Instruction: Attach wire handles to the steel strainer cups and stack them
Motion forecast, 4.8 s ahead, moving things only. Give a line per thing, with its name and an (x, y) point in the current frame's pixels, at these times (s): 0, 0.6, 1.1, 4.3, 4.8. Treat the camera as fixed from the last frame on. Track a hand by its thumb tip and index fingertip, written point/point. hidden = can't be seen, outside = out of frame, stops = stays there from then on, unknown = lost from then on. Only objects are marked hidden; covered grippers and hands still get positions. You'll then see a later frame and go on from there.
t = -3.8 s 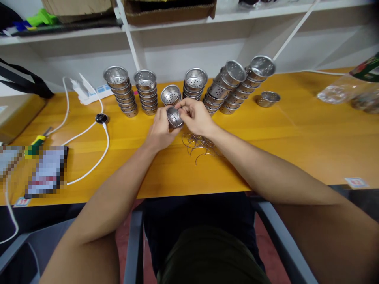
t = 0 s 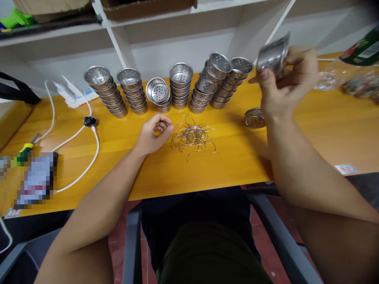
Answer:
perforated steel strainer cup: (273, 56) (177, 129) (181, 132) outside (289, 66)
left hand: (174, 129)/(169, 126) (182, 143)/(179, 114) (190, 144)/(185, 122) (179, 133)/(179, 121) (176, 129)/(177, 119)
right hand: (260, 81)/(273, 72) (176, 145)/(184, 132) (185, 126)/(178, 124) (326, 30)/(310, 45) unknown

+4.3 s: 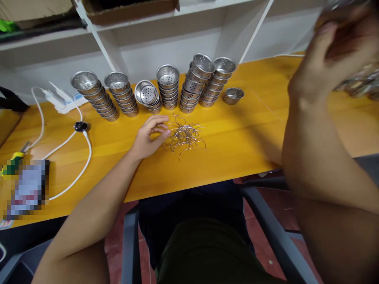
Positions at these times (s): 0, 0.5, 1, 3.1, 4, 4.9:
perforated steel strainer cup: (343, 11) (267, 67) (232, 92) stops
perforated steel strainer cup: hidden hidden hidden (132, 119) (126, 117) (111, 108)
left hand: (169, 134)/(169, 122) (165, 130)/(167, 120) (108, 99)/(62, 76) (146, 127)/(130, 114) (138, 122)/(120, 111) (131, 122)/(108, 104)

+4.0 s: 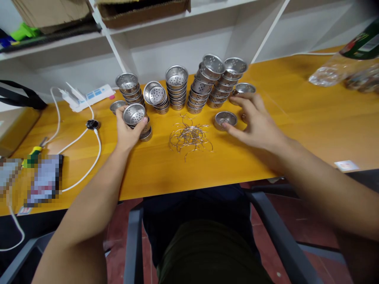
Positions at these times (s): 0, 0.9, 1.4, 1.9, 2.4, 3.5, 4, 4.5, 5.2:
perforated steel strainer cup: (134, 115) (120, 107) (119, 110) (117, 114) (155, 121) (176, 121) stops
thin curved wire handle: hidden hidden hidden (191, 119) (194, 118) (197, 101) (190, 105) (189, 102) (184, 111)
left hand: (145, 120)/(129, 109) (139, 120)/(118, 102) unknown
right hand: (219, 128)/(221, 103) (199, 117)/(197, 118) (190, 129)/(188, 130) (194, 119)/(195, 119) (194, 119)/(198, 119) (190, 101)/(191, 104) (186, 106)/(187, 107) (190, 107)/(187, 102) (181, 116)/(181, 116)

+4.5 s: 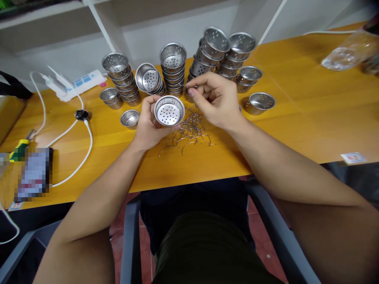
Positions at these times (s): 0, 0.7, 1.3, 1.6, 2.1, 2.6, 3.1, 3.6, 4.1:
perforated steel strainer cup: (169, 111) (170, 113) (171, 116) (171, 115) (172, 117) (170, 117) (172, 117) (176, 120) (167, 116)
thin curved wire handle: (186, 88) (180, 99) (178, 105) (179, 104) (180, 104) (180, 103) (180, 105) (179, 107) (176, 118)
left hand: (181, 132)/(161, 101) (183, 135)/(168, 97) (184, 136)/(171, 104) (184, 136)/(170, 103) (186, 136)/(171, 102) (185, 136)/(169, 103) (185, 135)/(173, 104) (190, 141)/(177, 106) (180, 132)/(171, 106)
right hand: (187, 93)/(184, 89) (176, 104)/(177, 104) (174, 109)/(174, 110) (174, 109)/(176, 110) (174, 109)/(175, 110) (174, 107)/(178, 107) (174, 111)/(176, 111) (171, 109)/(175, 110) (173, 127)/(177, 116)

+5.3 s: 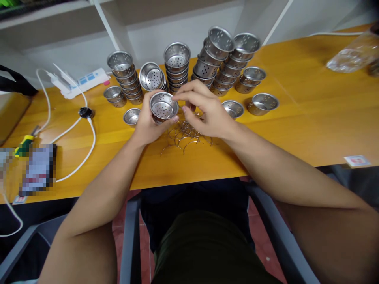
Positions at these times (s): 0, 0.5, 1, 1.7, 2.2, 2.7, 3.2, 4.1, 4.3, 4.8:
perforated steel strainer cup: (163, 106) (118, 89) (103, 112) stops
perforated steel strainer cup: (131, 118) (131, 118) (131, 118) (134, 117) (150, 99) (158, 101) (157, 103) (156, 102) (157, 103) (170, 111)
thin curved wire handle: hidden hidden hidden hidden hidden hidden (186, 116) (189, 91) (185, 93) (180, 100)
left hand: (177, 124)/(162, 91) (131, 111)/(110, 77) (116, 122)/(93, 107) (137, 132)/(128, 109) (163, 118)/(145, 87) (169, 118)/(156, 90) (167, 118)/(155, 91) (166, 118)/(154, 91) (169, 120)/(158, 91) (178, 132)/(169, 101)
right hand: (178, 113)/(169, 104) (184, 106)/(177, 93) (183, 106)/(180, 103) (189, 114)/(185, 114) (192, 123)/(189, 128) (191, 127)/(189, 128) (189, 119)/(188, 119) (181, 97)/(185, 91) (181, 94)/(184, 92) (175, 103)/(176, 101)

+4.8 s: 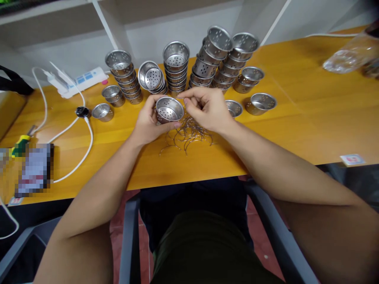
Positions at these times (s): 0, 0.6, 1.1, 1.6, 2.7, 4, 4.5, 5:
perforated steel strainer cup: (169, 110) (173, 112) (172, 113) (169, 112) (169, 110) (101, 90) (97, 104) (97, 105)
thin curved wire handle: (179, 99) (179, 100) (177, 106) (180, 117) (176, 118) hidden hidden hidden
left hand: (178, 132)/(168, 100) (184, 131)/(173, 98) (186, 133)/(174, 102) (180, 135)/(174, 104) (182, 128)/(174, 102) (117, 97)/(87, 75) (118, 111)/(86, 97) unknown
right hand: (174, 102)/(175, 100) (174, 103)/(171, 97) (169, 101)/(168, 106) (177, 126)/(180, 119) (172, 126)/(176, 120) (179, 115)/(173, 106) (179, 114)/(177, 109) (178, 114)/(176, 109)

